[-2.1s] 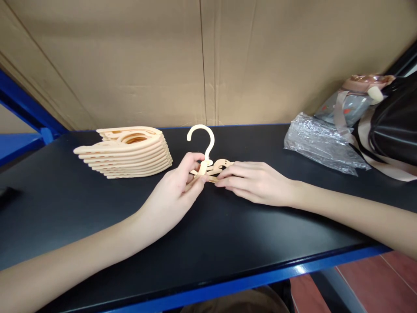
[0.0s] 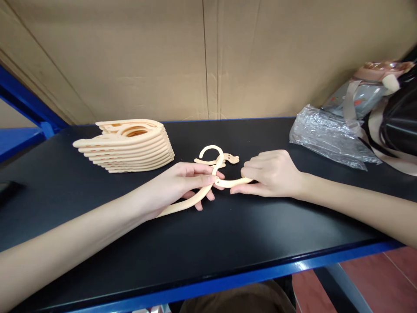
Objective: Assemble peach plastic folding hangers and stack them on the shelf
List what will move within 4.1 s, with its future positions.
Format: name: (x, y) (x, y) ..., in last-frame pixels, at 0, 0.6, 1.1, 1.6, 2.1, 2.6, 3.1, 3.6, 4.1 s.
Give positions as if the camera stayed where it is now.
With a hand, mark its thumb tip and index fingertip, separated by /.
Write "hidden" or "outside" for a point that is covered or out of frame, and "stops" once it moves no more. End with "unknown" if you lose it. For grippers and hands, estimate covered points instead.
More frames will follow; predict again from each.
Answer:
peach plastic folding hanger: (216, 179) (215, 177) (219, 180) (227, 180) (242, 163) (246, 156) (244, 157) (244, 160) (244, 162)
small peach folded hanger crossbar: (223, 159) (223, 159) (223, 159) (223, 159) (223, 159) (216, 161) (205, 166) (216, 171) (218, 178)
left hand: (221, 180)/(227, 179) (219, 180)/(230, 186) (223, 188)/(230, 196) (230, 195)/(232, 199) (219, 186)/(224, 178) (211, 177)/(214, 168) (198, 177)/(198, 175) (203, 178)/(209, 176) (210, 183)/(210, 185)
right hand: (231, 193)/(254, 181) (231, 187)/(254, 181) (232, 182)/(236, 164) (232, 178)/(225, 169) (248, 154)/(241, 157) (254, 149)/(241, 150) (237, 158)/(233, 159) (233, 173)/(234, 171) (239, 170)/(243, 172)

